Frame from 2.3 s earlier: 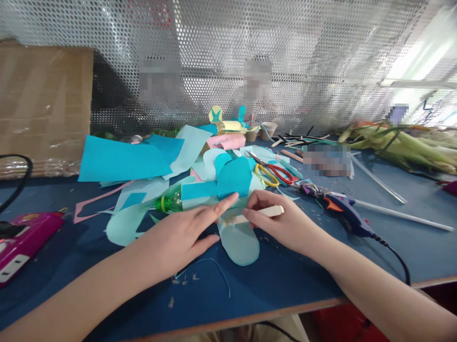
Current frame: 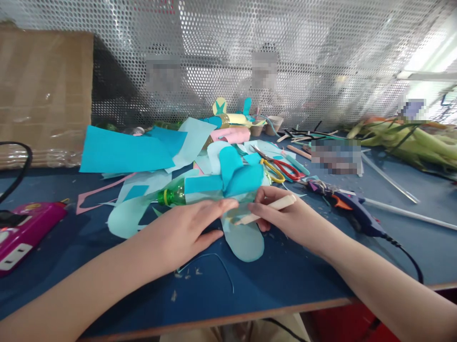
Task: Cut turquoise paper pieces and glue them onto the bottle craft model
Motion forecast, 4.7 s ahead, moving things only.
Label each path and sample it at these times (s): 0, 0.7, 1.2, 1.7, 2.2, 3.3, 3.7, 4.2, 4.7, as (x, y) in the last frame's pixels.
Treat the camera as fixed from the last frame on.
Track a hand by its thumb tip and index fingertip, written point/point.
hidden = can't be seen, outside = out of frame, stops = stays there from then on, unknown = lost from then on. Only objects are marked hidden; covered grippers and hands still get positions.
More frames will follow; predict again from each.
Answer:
left hand: (219, 230)/(238, 203) (220, 232)/(235, 203) (218, 230)/(242, 190) stops
right hand: (247, 206)/(260, 213) (246, 211)/(249, 215) (247, 211)/(260, 219) (249, 214)/(260, 221) (247, 215)/(260, 222) (248, 211)/(262, 219) (249, 209)/(262, 217) (250, 210)/(262, 218) (253, 213)/(263, 219)

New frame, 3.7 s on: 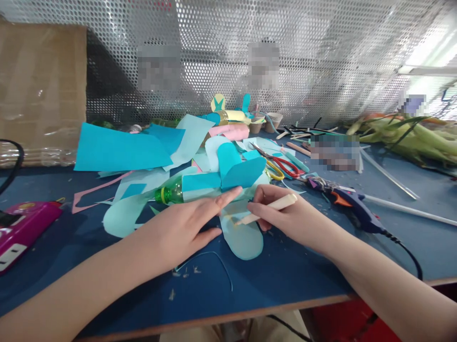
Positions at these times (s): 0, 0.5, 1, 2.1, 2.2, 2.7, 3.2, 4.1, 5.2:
cream marker pen: (268, 209) (269, 209) (271, 211) (271, 210) (271, 210) (277, 213) (282, 208) (272, 215) (272, 215)
left hand: (217, 228)/(241, 188) (217, 228)/(241, 188) (216, 228)/(241, 189) (217, 228)/(241, 189) (217, 228)/(241, 189) (220, 226)/(241, 187) (223, 227)/(240, 199) (221, 226)/(243, 189) (222, 225)/(241, 193)
right hand: (248, 207)/(261, 215) (249, 208)/(261, 216) (252, 211)/(263, 217) (254, 211)/(266, 217) (254, 209)/(265, 216) (243, 216)/(258, 216) (245, 219)/(253, 220) (243, 220)/(260, 222) (243, 221)/(261, 224)

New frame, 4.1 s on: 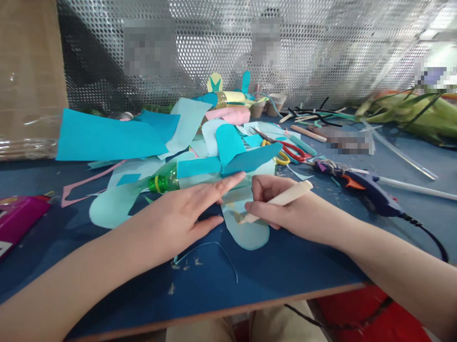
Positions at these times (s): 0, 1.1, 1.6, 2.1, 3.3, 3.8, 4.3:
left hand: (221, 215)/(244, 174) (222, 214)/(241, 178) (221, 213)/(241, 179) (221, 213)/(236, 188) (227, 210)/(237, 165) stops

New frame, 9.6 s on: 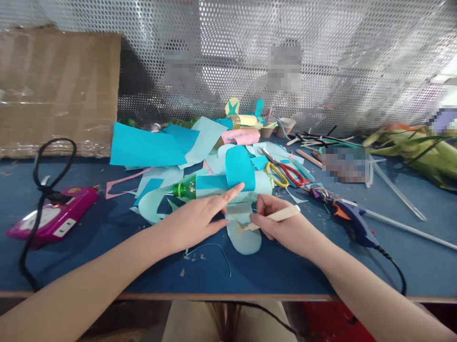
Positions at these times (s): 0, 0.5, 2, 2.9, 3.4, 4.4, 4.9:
right hand: (249, 219)/(264, 222) (247, 221)/(263, 223) (246, 208)/(260, 213) (246, 209)/(259, 214) (247, 209)/(259, 214) (249, 207)/(261, 212) (250, 206)/(263, 211)

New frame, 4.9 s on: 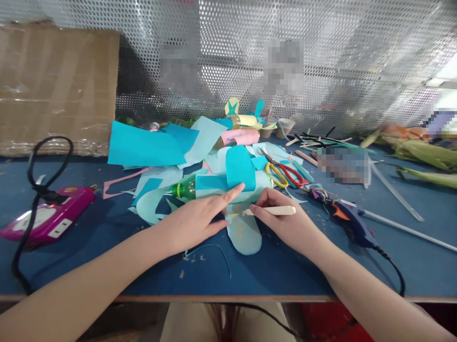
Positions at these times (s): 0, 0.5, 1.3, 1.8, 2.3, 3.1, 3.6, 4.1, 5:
cream marker pen: (271, 211) (270, 211) (270, 210) (270, 210) (270, 210) (269, 212) (269, 209) (289, 204) (281, 193)
left hand: (228, 221)/(243, 185) (227, 221)/(243, 185) (228, 218)/(244, 186) (227, 219)/(244, 186) (226, 220)/(243, 186) (227, 220)/(244, 186) (226, 243)/(240, 198) (152, 190)/(156, 183) (175, 194)/(170, 190)
right hand: (250, 207)/(263, 211) (249, 207)/(262, 213) (251, 207)/(263, 212) (251, 207)/(264, 212) (251, 207)/(263, 213) (249, 209)/(261, 214) (251, 204)/(255, 214) (263, 194)/(264, 216) (264, 190)/(273, 188)

